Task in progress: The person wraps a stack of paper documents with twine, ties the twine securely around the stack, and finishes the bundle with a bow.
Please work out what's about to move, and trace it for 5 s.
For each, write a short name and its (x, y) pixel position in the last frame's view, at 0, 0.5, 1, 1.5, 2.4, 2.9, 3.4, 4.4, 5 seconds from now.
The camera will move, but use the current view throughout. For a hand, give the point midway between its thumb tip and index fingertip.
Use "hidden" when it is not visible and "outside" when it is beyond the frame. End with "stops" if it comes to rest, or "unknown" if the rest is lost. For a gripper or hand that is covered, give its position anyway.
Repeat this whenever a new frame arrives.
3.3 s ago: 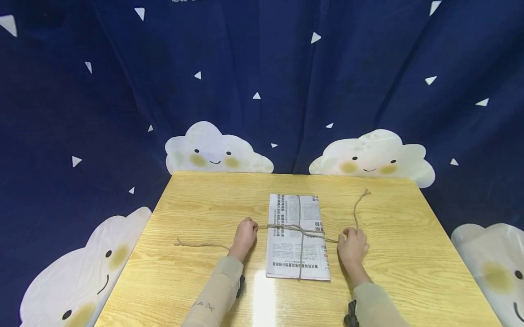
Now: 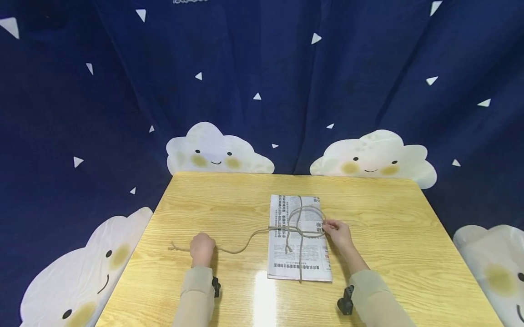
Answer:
left hand: (213, 247) (219, 237) (254, 208) (286, 211) (296, 215) (293, 240) (290, 243) (247, 224) (230, 224)
right hand: (326, 224) (326, 223) (326, 221) (325, 221) (324, 224) (322, 215) (324, 222) (367, 223) (385, 239)

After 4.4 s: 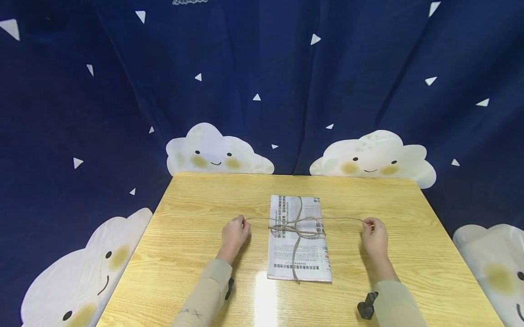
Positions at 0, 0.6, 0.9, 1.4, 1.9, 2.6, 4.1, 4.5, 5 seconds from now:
left hand: (247, 224) (230, 224) (236, 223) (280, 229) (283, 233) (278, 229) (252, 228) (258, 229) (283, 235)
right hand: (367, 223) (385, 239) (378, 239) (323, 230) (319, 235) (325, 230) (352, 236) (346, 236) (319, 233)

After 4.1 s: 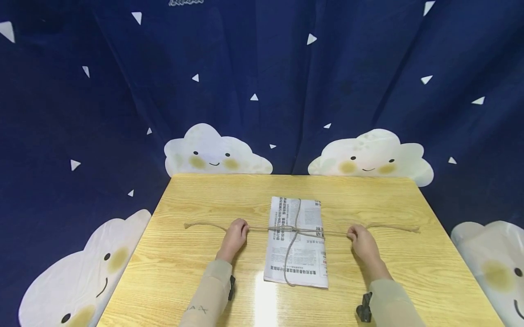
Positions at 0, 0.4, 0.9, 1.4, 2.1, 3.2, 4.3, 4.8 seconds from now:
left hand: (251, 228) (256, 229) (281, 235) (283, 234) (279, 229) (276, 228) (262, 235) (278, 212)
right hand: (350, 234) (345, 234) (318, 232) (319, 239) (322, 236) (327, 233) (322, 243) (322, 244)

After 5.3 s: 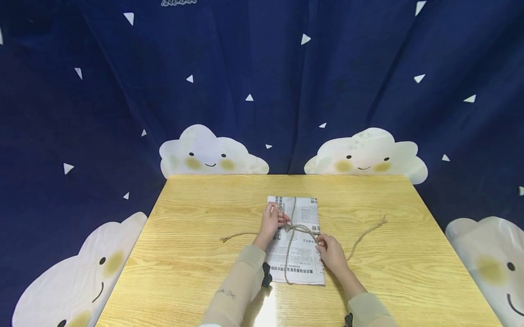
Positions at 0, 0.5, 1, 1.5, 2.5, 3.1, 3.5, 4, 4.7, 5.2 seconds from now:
left hand: (282, 206) (284, 212) (287, 218) (297, 224) (296, 222) stops
right hand: (319, 243) (319, 243) (319, 243) (319, 243) (319, 243) (318, 243) (318, 243) (344, 234) (367, 239) (332, 208)

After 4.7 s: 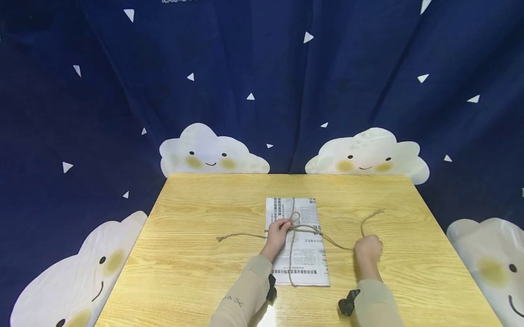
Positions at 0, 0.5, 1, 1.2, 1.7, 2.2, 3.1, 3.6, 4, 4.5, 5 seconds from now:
right hand: (368, 240) (333, 209) (312, 216) (319, 216) (330, 244) (319, 219) (321, 229) (315, 220) (306, 217) (311, 220) (306, 221)

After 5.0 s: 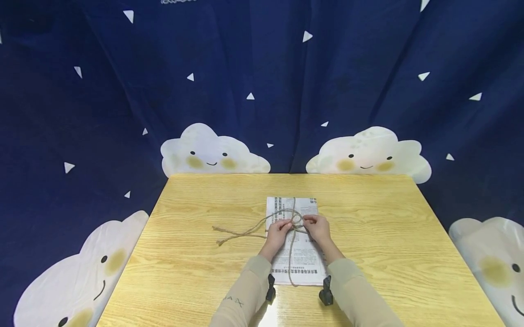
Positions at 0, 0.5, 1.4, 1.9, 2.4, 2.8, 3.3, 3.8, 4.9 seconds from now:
left hand: (295, 222) (295, 222) (300, 224) (270, 213) (261, 207) (270, 194) (277, 208) (282, 222) (297, 236)

